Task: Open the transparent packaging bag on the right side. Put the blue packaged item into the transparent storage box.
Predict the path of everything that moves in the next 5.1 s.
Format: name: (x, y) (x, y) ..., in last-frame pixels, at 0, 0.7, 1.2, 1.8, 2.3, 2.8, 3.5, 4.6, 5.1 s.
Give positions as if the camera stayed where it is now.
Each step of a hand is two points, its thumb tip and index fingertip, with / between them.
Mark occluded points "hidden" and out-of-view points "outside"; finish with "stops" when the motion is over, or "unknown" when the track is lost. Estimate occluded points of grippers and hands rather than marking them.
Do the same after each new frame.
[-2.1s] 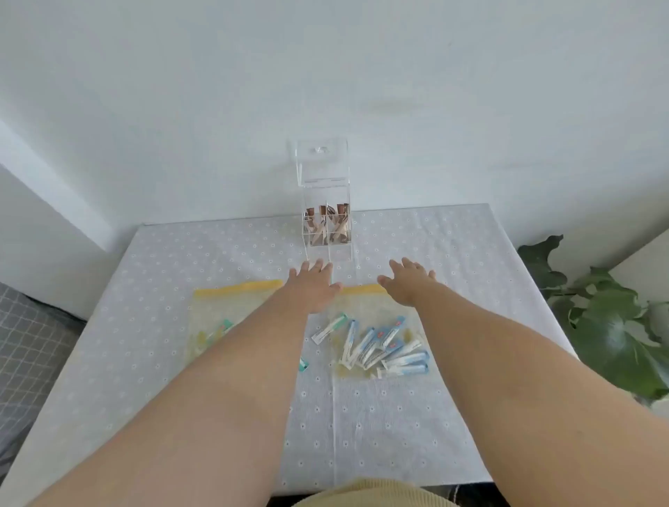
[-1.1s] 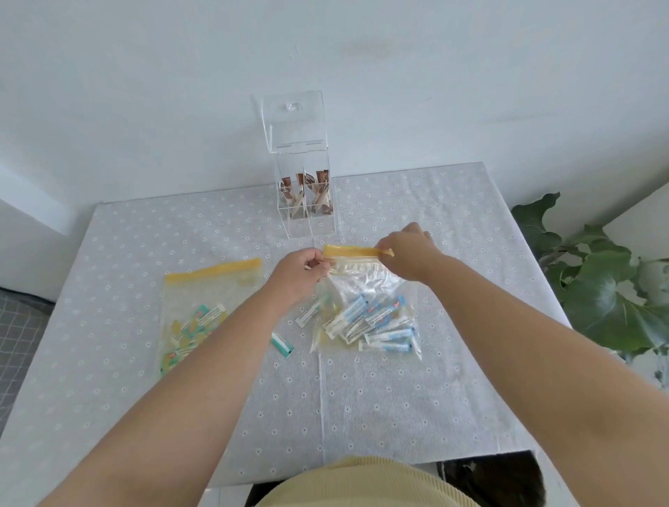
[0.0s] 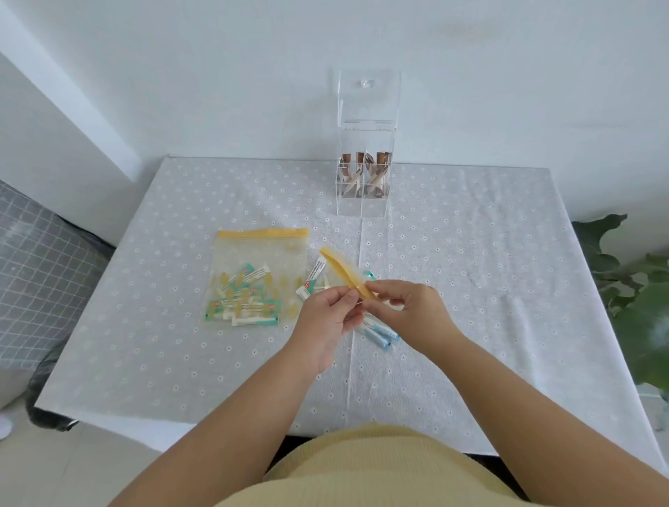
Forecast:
clear zip bag with yellow seal: (358, 300) (359, 303) (360, 304) (375, 306) (387, 301) (385, 302) (389, 312) (384, 315) (383, 321)
left hand: (357, 294)/(365, 293) (362, 293)/(364, 298) (360, 294)/(367, 291) (340, 299)/(333, 307) (338, 317)/(386, 297) (350, 289)/(356, 242) (365, 319)/(381, 275) (364, 320)/(381, 281) (360, 327)/(375, 284)
right hand: (365, 303)/(365, 284) (374, 292)/(372, 294) (379, 288)/(377, 293) (405, 265)/(402, 271) (427, 250)/(424, 257) (422, 300)/(431, 265) (376, 319)/(377, 308) (379, 320)/(381, 321) (377, 322)/(372, 309)

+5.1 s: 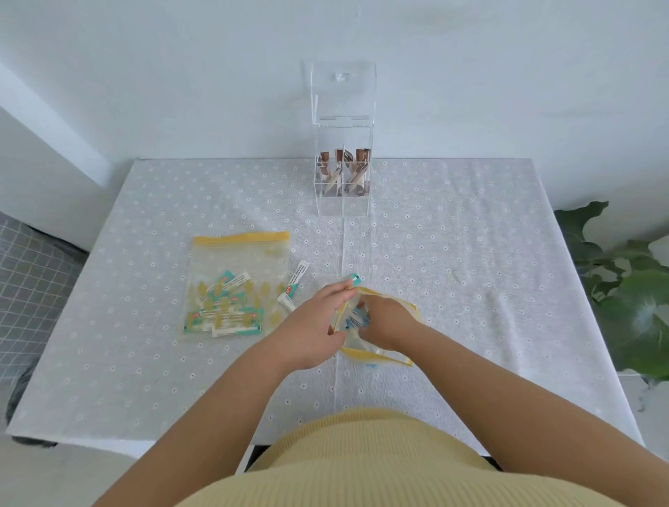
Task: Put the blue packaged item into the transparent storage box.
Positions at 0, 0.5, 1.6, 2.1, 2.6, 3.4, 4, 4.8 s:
clear zip bag with yellow seal: (366, 328) (365, 329) (360, 313) (360, 310) (362, 319) (359, 329) (359, 315) (366, 309)
bunch of blue and white sachets: hidden (355, 320) (380, 157) (351, 182) (350, 189) stops
bunch of blue and white sachets: hidden hidden hidden hidden hidden (347, 318) (351, 295) (375, 146)
left hand: (343, 335)/(357, 290) (342, 332)/(354, 287) (327, 314)/(336, 272) (327, 309)/(338, 268) (329, 316)/(341, 275) (334, 328)/(344, 284) (333, 316)/(343, 274) (331, 310)/(344, 272)
right hand: (361, 326)/(356, 313) (341, 336)/(348, 312) (393, 151)/(388, 150) (367, 159)/(352, 152) (359, 303)/(348, 314) (347, 332)/(348, 322) (342, 297)/(351, 305) (379, 139)/(376, 143)

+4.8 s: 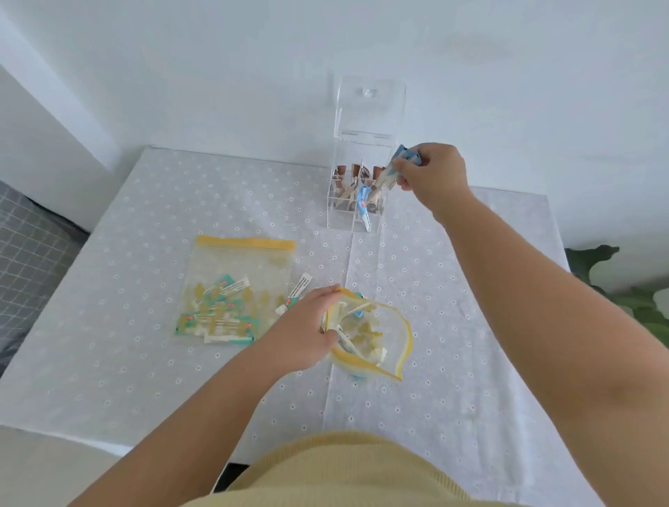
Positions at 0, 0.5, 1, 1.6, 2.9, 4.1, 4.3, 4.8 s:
clear zip bag with yellow seal: (367, 336) (366, 334) (366, 342) (352, 352) (364, 338) (370, 333) (368, 329) (364, 327)
bunch of blue and white sachets: (395, 169) (373, 207) (376, 214) (376, 214) hidden hidden hidden hidden
bunch of blue and white sachets: hidden hidden hidden (340, 338) (377, 182) hidden hidden hidden
bunch of blue and white sachets: hidden hidden hidden hidden (346, 339) (353, 326) (348, 312) (346, 314)
left hand: (330, 333)/(348, 293) (330, 330)/(343, 290) (331, 340)/(347, 297) (324, 352)/(337, 307) (326, 334)/(342, 292) (345, 325)/(356, 282) (341, 321)/(349, 278) (339, 324)/(350, 282)
right hand: (400, 163)/(398, 167) (389, 185)/(380, 182) (346, 339)/(350, 344) (333, 362)/(338, 335) (396, 177)/(387, 179) (343, 330)/(357, 301) (349, 318)/(353, 307) (343, 313)/(343, 308)

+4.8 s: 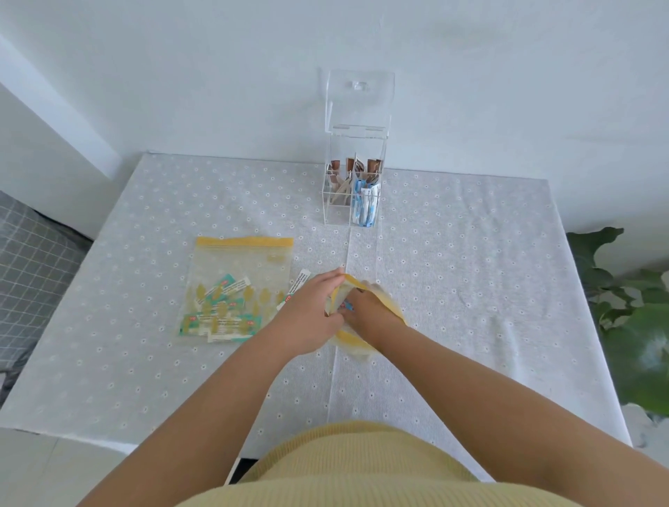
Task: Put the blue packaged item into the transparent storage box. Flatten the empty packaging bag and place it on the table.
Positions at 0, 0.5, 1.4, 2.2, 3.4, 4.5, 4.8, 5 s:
clear zip bag with yellow seal: (363, 319) (362, 321) (357, 312) (358, 306) (362, 273) (382, 340) (387, 345) (378, 340)
bunch of blue and white sachets: (346, 307) (345, 307) (354, 296) (365, 187) hidden hidden hidden hidden
left hand: (338, 317)/(347, 275) (333, 317)/(342, 275) (330, 308)/(335, 266) (324, 308)/(335, 264) (328, 259)/(307, 238) (349, 312)/(338, 306) (333, 311)/(350, 309) (326, 317)/(340, 309)
right hand: (342, 307)/(342, 302) (342, 318)/(346, 312) (358, 294)/(357, 295) (382, 166)/(369, 173) (414, 245)/(400, 244) (378, 264)/(377, 276) (400, 307)/(398, 275) (429, 328)/(427, 313)

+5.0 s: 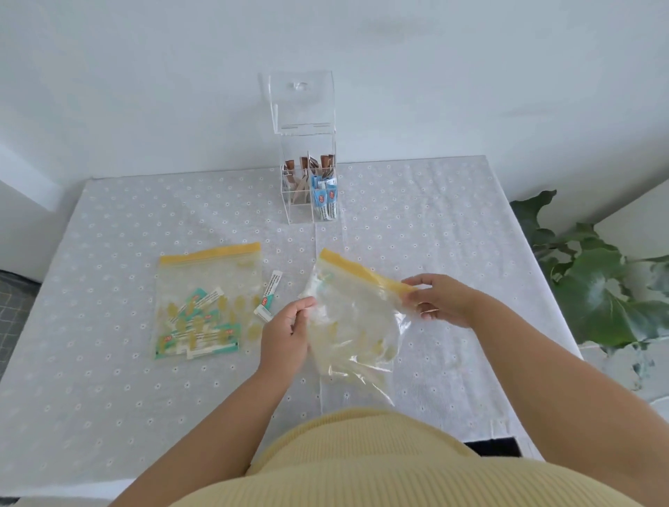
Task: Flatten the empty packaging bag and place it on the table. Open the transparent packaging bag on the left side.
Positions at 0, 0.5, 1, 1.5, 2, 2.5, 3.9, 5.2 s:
clear zip bag with yellow seal: (358, 322) (388, 312) (382, 321) (379, 320) (378, 321) (380, 322) (413, 299) (413, 299)
clear zip bag with yellow seal: (210, 301) (210, 301) (210, 301) (210, 301) (210, 301) (210, 301) (210, 301) (231, 349)
left hand: (305, 310)/(317, 300) (368, 358)/(360, 305) (372, 381)/(361, 293) (382, 320)/(373, 274) (382, 328)/(376, 272) (376, 327)/(367, 276) (246, 280)/(225, 265) (264, 329)/(267, 332)
right hand: (404, 304)/(400, 291) (423, 286)/(434, 268) (407, 313)/(410, 285) (394, 304)/(387, 272) (391, 300)/(385, 272) (411, 298)/(394, 270) (305, 257)/(291, 255) (265, 318)/(272, 320)

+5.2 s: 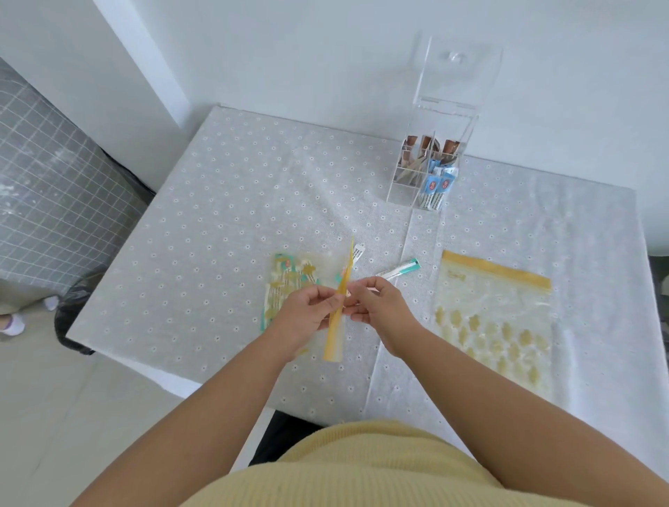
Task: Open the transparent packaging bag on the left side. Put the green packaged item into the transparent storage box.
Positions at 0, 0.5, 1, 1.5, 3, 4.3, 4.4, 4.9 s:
clear zip bag with yellow seal: (303, 303) (306, 306) (319, 297) (329, 290) (327, 309) (323, 301) (330, 298) (335, 297)
bunch of green and white sachets: hidden hidden hidden hidden (335, 312) (346, 281) (366, 262) (428, 153)
left hand: (342, 296)/(343, 299) (349, 315)/(344, 317) (337, 299)/(337, 306) (315, 284)/(318, 288) (312, 314)/(331, 268) (310, 295)/(328, 254) (312, 294)/(329, 253) (323, 291)/(343, 251)
right hand: (347, 286)/(351, 290) (346, 300)/(342, 311) (358, 303)/(350, 311) (361, 301)/(353, 307) (349, 299)/(349, 298) (357, 278)/(358, 283) (385, 261)/(381, 263) (456, 153)/(445, 153)

